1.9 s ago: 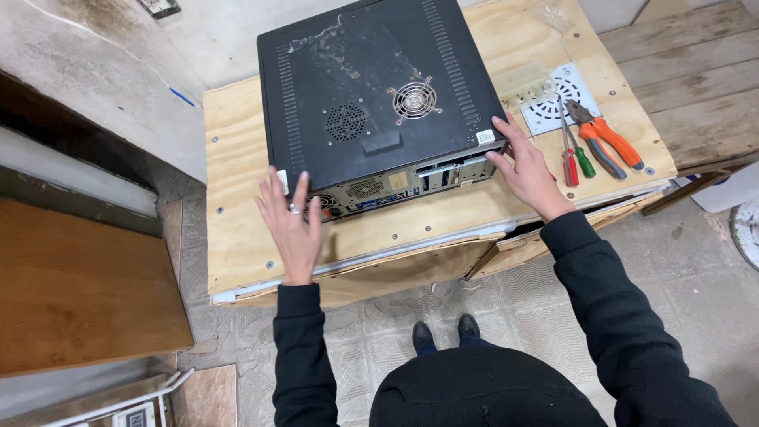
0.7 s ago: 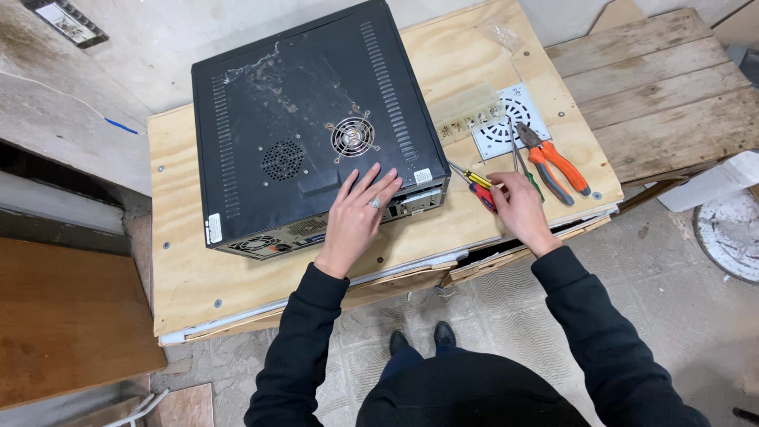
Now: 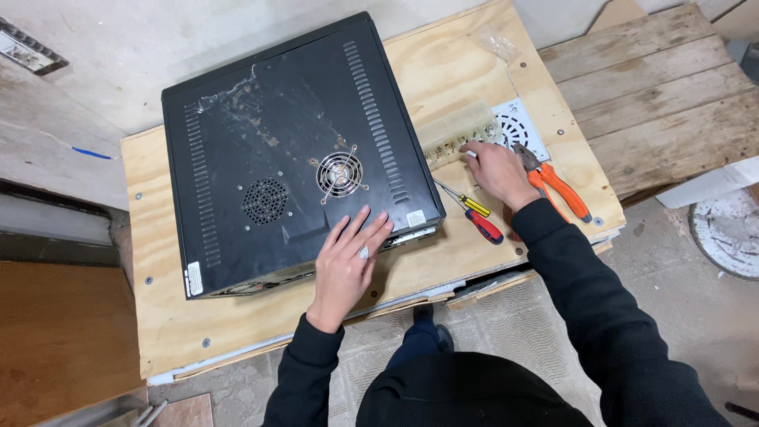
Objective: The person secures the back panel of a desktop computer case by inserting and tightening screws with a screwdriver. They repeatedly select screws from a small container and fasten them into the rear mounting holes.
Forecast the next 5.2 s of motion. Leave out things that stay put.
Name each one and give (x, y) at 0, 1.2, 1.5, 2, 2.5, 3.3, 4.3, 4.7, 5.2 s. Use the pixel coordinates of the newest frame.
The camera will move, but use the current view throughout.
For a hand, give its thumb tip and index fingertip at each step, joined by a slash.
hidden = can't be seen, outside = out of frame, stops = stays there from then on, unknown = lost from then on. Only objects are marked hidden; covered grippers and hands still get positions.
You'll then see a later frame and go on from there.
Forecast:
left hand: (376, 245)/(395, 224) (375, 236)/(393, 217) (380, 237)/(397, 220) (378, 237)/(394, 221) (436, 225)/(441, 212) (396, 229)/(404, 218) stops
right hand: (469, 156)/(462, 152) (459, 146)/(457, 156) (454, 151)/(456, 155) (464, 152)/(460, 150) (454, 207)/(436, 203) (452, 147)/(451, 147) (439, 184)/(427, 155) (451, 166)/(438, 154) (443, 172)/(427, 159)

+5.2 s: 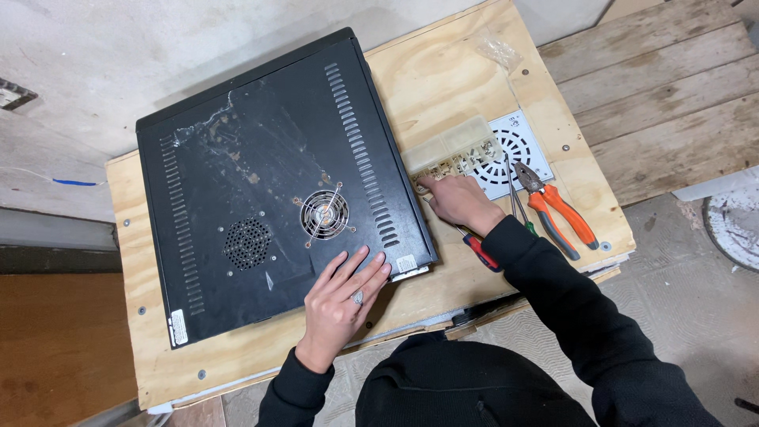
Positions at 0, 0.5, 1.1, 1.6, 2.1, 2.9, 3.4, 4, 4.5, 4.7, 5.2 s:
left hand: (380, 279)/(390, 266) (379, 281)/(389, 266) (380, 280)/(391, 270) (378, 281)/(391, 270) (379, 285)/(390, 271) (370, 293)/(388, 276) (372, 294)/(390, 276) (378, 278)/(389, 270) (380, 273)/(390, 267) stops
right hand: (436, 195)/(420, 179) (442, 184)/(434, 196) (427, 184)/(426, 186) (421, 184)/(425, 186) (420, 191)/(423, 186) (451, 208)/(448, 200) (451, 183)/(446, 177) (464, 183)/(451, 171) (461, 190)/(445, 176) (465, 190)/(442, 168) (450, 195)/(437, 180)

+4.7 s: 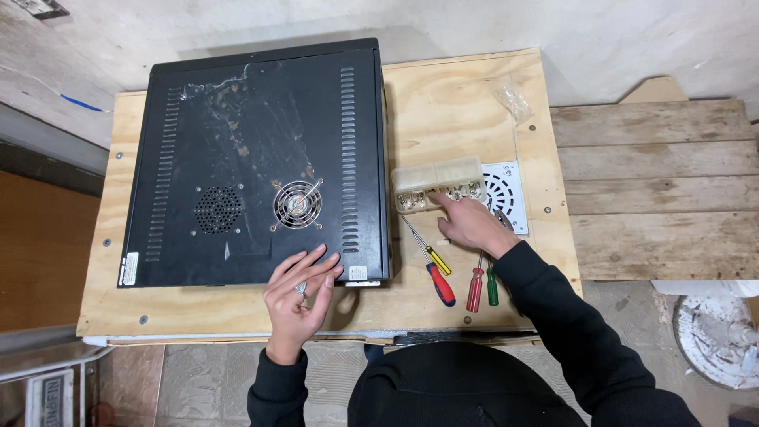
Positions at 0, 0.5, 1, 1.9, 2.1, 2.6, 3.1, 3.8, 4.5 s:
small metal screw: hidden hidden hidden hidden hidden hidden hidden (421, 222) (337, 299)
left hand: (330, 273)/(344, 272) (332, 272)/(345, 272) (332, 272)/(345, 273) (342, 280)/(344, 269) (342, 281)/(343, 271) (339, 281)/(342, 272) (333, 281)/(339, 274) (322, 285)/(339, 271) (317, 287)/(331, 279)
right hand: (443, 220)/(429, 193) (429, 221)/(422, 202) (438, 218)/(431, 199) (446, 213)/(441, 205) (442, 196)/(444, 206) (441, 191)/(436, 208) (445, 203)/(443, 206) (422, 226)/(423, 217) (337, 300)/(336, 297)

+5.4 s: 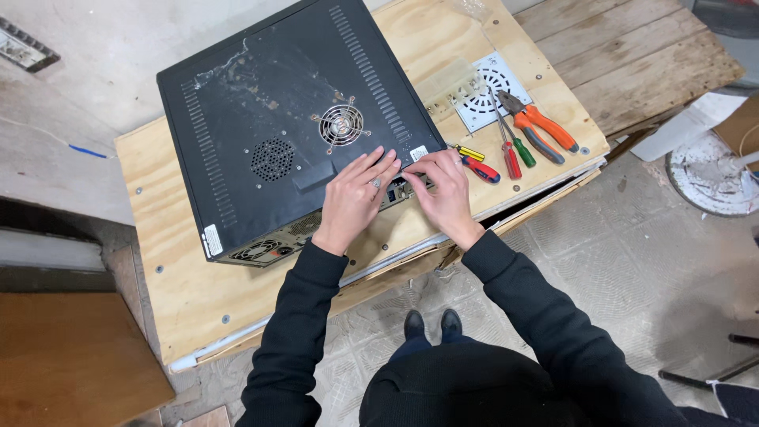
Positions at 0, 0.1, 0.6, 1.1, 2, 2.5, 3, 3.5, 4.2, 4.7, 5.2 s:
left hand: (389, 177)/(403, 163) (388, 177)/(403, 162) (386, 178)/(401, 162) (389, 180)/(403, 165) (400, 172)/(420, 156) (400, 171)/(420, 154) (402, 171)/(420, 155) (400, 169)/(421, 154) (408, 172)/(422, 155) (398, 178)/(425, 149) (393, 183)/(405, 151)

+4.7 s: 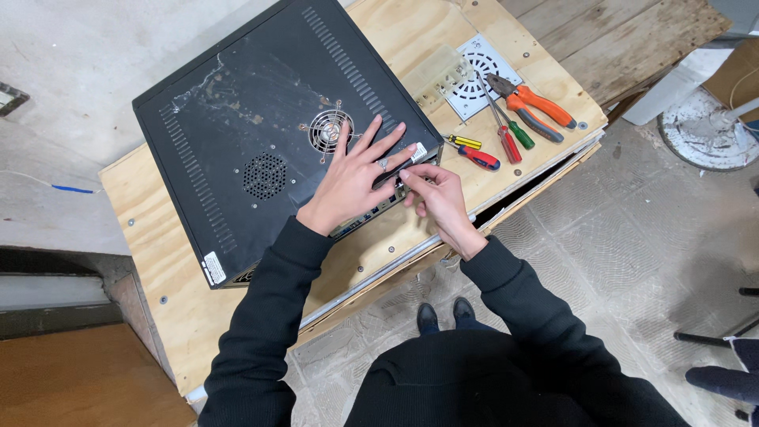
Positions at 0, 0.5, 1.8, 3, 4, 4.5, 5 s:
left hand: (395, 180)/(419, 147) (390, 186)/(398, 151) (384, 177)/(392, 153) (385, 176)/(394, 152) (383, 175)/(393, 150) (384, 176)/(393, 151) (383, 182)/(400, 157)

